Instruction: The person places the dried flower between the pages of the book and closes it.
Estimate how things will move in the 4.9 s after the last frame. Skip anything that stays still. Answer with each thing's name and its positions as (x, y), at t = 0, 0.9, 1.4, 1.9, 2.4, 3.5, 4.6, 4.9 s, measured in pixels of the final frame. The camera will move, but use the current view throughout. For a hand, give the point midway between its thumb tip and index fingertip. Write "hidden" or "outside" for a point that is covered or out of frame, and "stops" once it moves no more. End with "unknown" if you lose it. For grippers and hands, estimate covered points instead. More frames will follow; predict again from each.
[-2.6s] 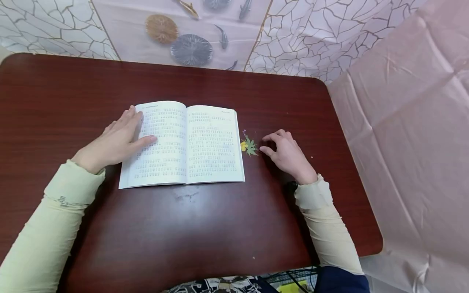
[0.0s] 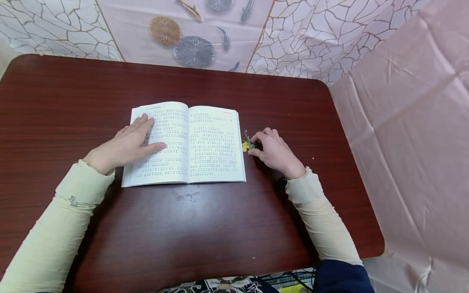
right hand: (254, 149) (256, 151) (256, 152) (257, 147) (257, 145) (248, 140) (241, 145) (238, 145)

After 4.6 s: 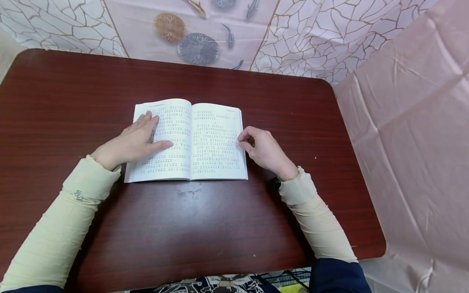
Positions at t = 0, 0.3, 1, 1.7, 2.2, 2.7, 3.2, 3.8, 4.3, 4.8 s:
green pressed maple leaf: hidden hidden (235, 144) (234, 145) (233, 146) (231, 149) (229, 149) stops
right hand: (244, 143) (241, 144) (236, 144) (236, 143) (236, 144) (235, 146) (234, 146) (239, 141) (253, 138) (252, 141)

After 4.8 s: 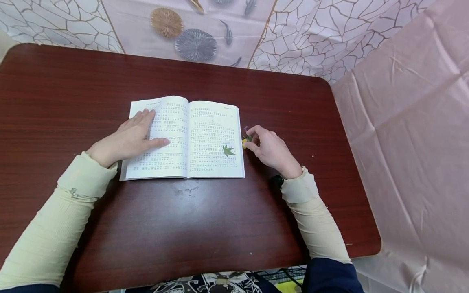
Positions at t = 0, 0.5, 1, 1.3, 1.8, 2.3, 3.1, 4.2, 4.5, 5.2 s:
printed book page: (158, 138) (160, 136) (163, 136) (169, 135) (177, 134) (175, 131) (184, 123) (215, 139) stops
left hand: (167, 125) (169, 123) (171, 122) (172, 119) (170, 116) (169, 110) (167, 106) (163, 116) unknown

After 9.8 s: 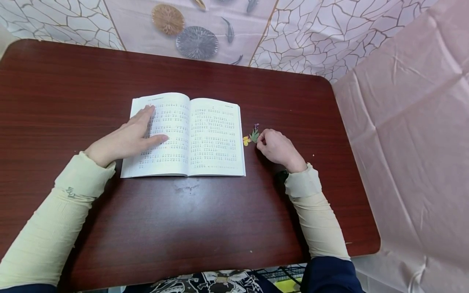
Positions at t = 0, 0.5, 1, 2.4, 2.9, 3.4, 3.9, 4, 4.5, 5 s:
right hand: (264, 143) (265, 143) (265, 142) (267, 133) (267, 136) (267, 138) stops

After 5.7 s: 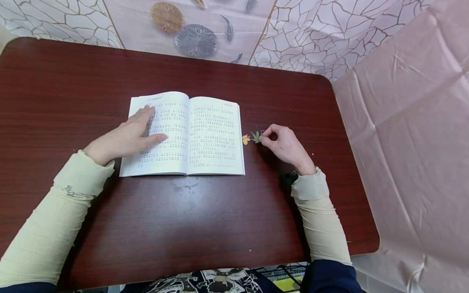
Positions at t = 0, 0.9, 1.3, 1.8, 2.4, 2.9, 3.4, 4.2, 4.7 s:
green pressed maple leaf: (256, 137) (259, 134) (259, 134) (258, 134) (256, 135) (253, 135) (252, 134) (250, 132) (247, 134)
right hand: (266, 139) (268, 138) (268, 137) (267, 137) (264, 136) (260, 135) (259, 135) (256, 133) (254, 136)

